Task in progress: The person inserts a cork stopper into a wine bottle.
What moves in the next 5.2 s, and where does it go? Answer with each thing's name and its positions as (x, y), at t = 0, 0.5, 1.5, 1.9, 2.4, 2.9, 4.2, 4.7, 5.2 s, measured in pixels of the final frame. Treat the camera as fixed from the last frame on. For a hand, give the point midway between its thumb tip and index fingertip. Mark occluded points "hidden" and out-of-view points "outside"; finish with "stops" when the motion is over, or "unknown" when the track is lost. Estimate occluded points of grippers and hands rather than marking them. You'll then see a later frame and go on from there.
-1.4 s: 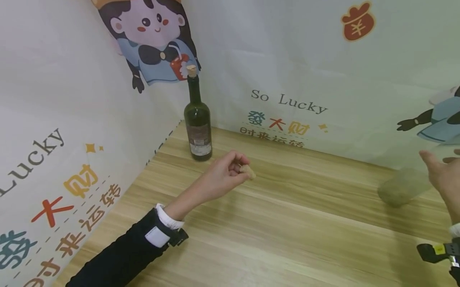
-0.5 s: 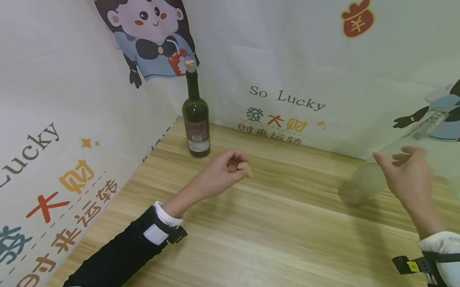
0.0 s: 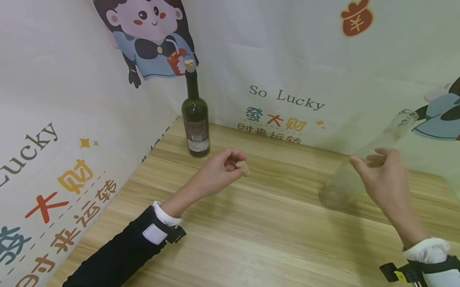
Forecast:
clear glass bottle: (361, 166) (342, 168) (304, 177) (297, 180) (290, 183) stops
cork stopper: (243, 167) (240, 167) (235, 155) (237, 148) (250, 131) (285, 106) (327, 119) (326, 121) (326, 124)
left hand: (240, 165) (238, 162) (233, 150) (235, 145) (248, 129) (282, 106) (319, 121) (318, 122) (316, 126)
right hand: (350, 152) (332, 155) (291, 166) (283, 170) (277, 174) stops

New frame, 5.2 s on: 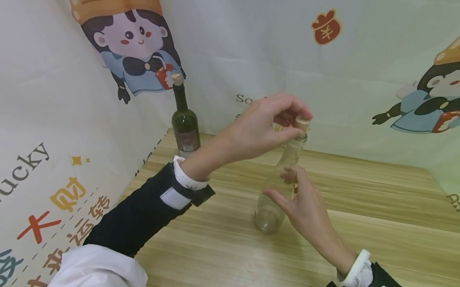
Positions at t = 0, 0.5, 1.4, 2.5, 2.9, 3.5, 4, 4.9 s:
left hand: (294, 128) (295, 130) (295, 132) (295, 133) (294, 133) (296, 132) (287, 128) (267, 172)
right hand: (266, 178) (266, 178) (267, 178) (267, 178) (266, 179) (267, 178) (277, 176) (317, 191)

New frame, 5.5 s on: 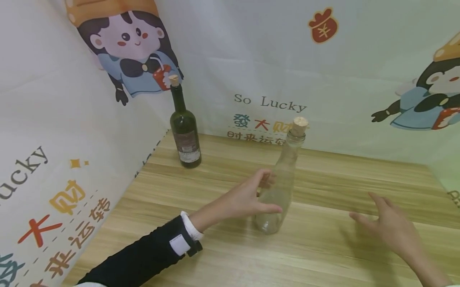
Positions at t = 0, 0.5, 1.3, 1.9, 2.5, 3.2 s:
clear glass bottle: (280, 185) (274, 183) (228, 178) (184, 165) (154, 153) (148, 145)
cork stopper: (300, 126) (289, 125) (227, 118) (167, 105) (128, 94) (123, 86)
left hand: (270, 188) (265, 187) (225, 181) (183, 168) (156, 156) (150, 147)
right hand: (346, 198) (356, 199) (360, 199) (360, 199) (361, 199) (365, 200)

